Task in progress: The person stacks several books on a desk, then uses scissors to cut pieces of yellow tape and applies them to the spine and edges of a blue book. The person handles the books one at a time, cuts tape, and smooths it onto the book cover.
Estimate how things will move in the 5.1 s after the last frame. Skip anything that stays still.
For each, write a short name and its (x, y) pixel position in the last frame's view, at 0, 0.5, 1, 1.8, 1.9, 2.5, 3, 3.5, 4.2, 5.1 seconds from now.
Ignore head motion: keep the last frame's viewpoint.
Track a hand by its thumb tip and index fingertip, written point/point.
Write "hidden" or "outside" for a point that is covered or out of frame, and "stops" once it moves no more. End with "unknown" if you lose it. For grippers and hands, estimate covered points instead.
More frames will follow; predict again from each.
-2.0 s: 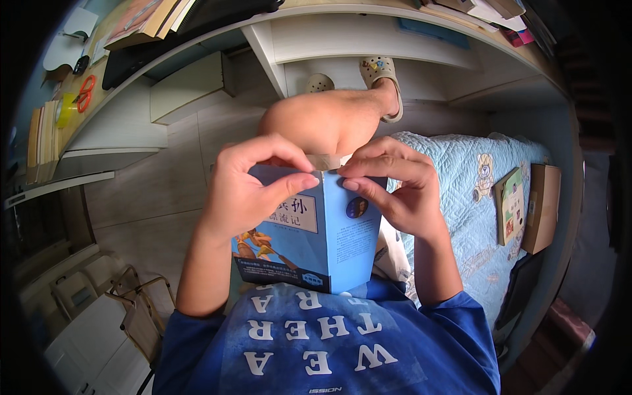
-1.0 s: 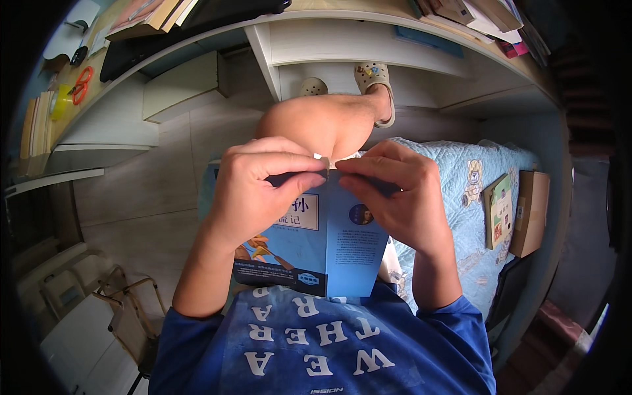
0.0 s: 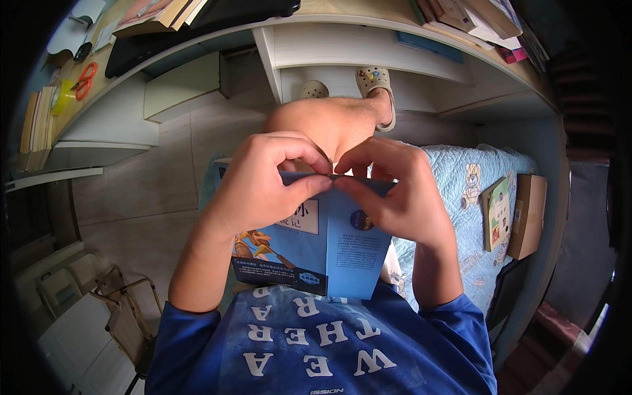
blue paperback book: (306, 235) (305, 232) (302, 230) (300, 230) (300, 230) (296, 230) (296, 227) (287, 222) (285, 165) (300, 200)
left hand: (325, 182)/(324, 172) (328, 185)/(324, 180) (314, 187)/(307, 181) (300, 195)/(296, 182) (300, 196)/(297, 184) (300, 191)/(292, 180) (293, 180)/(294, 165) (228, 216)/(236, 209) (204, 134)/(227, 123) (253, 208)/(253, 205)
right hand: (349, 185)/(345, 171) (348, 182)/(348, 182) (342, 174)/(337, 176) (323, 186)/(326, 183) (322, 188)/(329, 182) (314, 183)/(322, 178) (338, 179)/(345, 176) (356, 208)/(354, 216) (370, 155)/(356, 165) (374, 157)/(372, 170)

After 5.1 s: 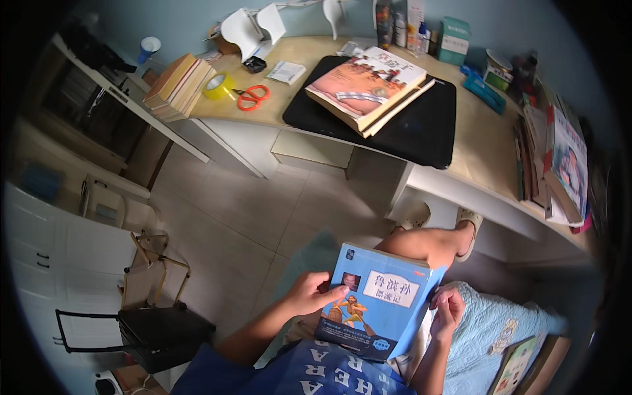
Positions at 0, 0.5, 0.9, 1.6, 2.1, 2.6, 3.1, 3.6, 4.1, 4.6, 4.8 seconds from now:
blue paperback book: (378, 301) (374, 302) (377, 280) (356, 277) (350, 299) (369, 219) (373, 115) (370, 85) stops
yellow tape roll: (219, 87) (219, 87) (219, 87) (219, 87) (219, 87) (219, 87) (219, 87) (219, 87) (223, 92) (215, 1) outside
left hand: (345, 291)/(344, 288) (347, 293)/(348, 289) (333, 272)/(326, 277) (313, 285)/(308, 287) (313, 277)/(308, 278) (313, 253)/(312, 258) (309, 277)/(306, 281) (264, 199)/(264, 205) (236, 98)/(228, 97) (201, 20)/(206, 16) (199, 4)/(207, 1)
right hand: (444, 295)/(438, 302) (407, 288)/(411, 287) (327, 283)/(332, 281) (323, 256)/(333, 227) (328, 257)/(365, 247) (405, 135)/(402, 155) (434, 81)/(431, 99) (372, 70)/(385, 71) (266, 35)/(273, 34) outside outside

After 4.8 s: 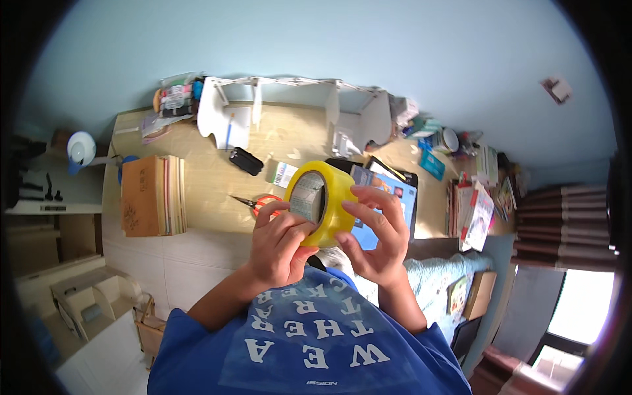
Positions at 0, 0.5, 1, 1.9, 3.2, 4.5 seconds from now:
yellow tape roll: (321, 203) (345, 262) (335, 284) (305, 260) (172, 252) (222, 253)
orange-handled scissors: (259, 205) (259, 205) (259, 205) (259, 205) (266, 207) (277, 238)
left hand: (318, 245)/(312, 228) (333, 294)/(329, 278) (337, 311)/(331, 290) (316, 272)/(302, 272) (190, 274)/(180, 263) (232, 282)/(223, 266)
right hand: (334, 234)/(346, 205) (356, 278)/(365, 274) (356, 275)/(359, 276) (332, 243)/(336, 240) (272, 220)/(279, 211) (265, 243)/(273, 239)

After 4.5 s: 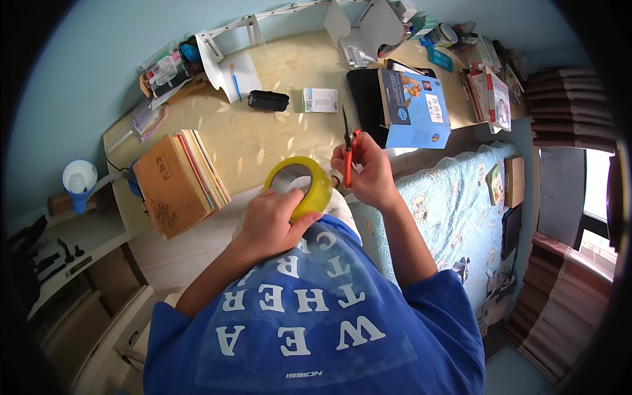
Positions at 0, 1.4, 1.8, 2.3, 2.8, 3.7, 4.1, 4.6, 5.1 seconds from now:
yellow tape roll: (298, 188) (291, 219) (283, 220) (280, 226) (283, 232) (282, 234) (270, 226) (236, 221) (229, 217)
orange-handled scissors: (348, 150) (349, 168) (344, 169) (333, 173) (346, 193) (359, 197) (369, 219) (312, 199) (306, 185)
left hand: (318, 218)/(301, 204) (317, 206)/(296, 190) (292, 213)/(297, 172) (290, 225)/(295, 171) (312, 208)/(297, 194) (324, 198)/(321, 194) (299, 182)/(297, 180) (220, 180)/(220, 179) (218, 181)/(215, 175)
right hand: (335, 161)/(344, 153) (331, 178)/(339, 171) (319, 179)/(330, 172) (312, 187)/(323, 177) (332, 192)/(342, 186) (336, 208)/(348, 197) (362, 235)/(354, 225) (291, 222)/(304, 207) (300, 222)/(318, 185)

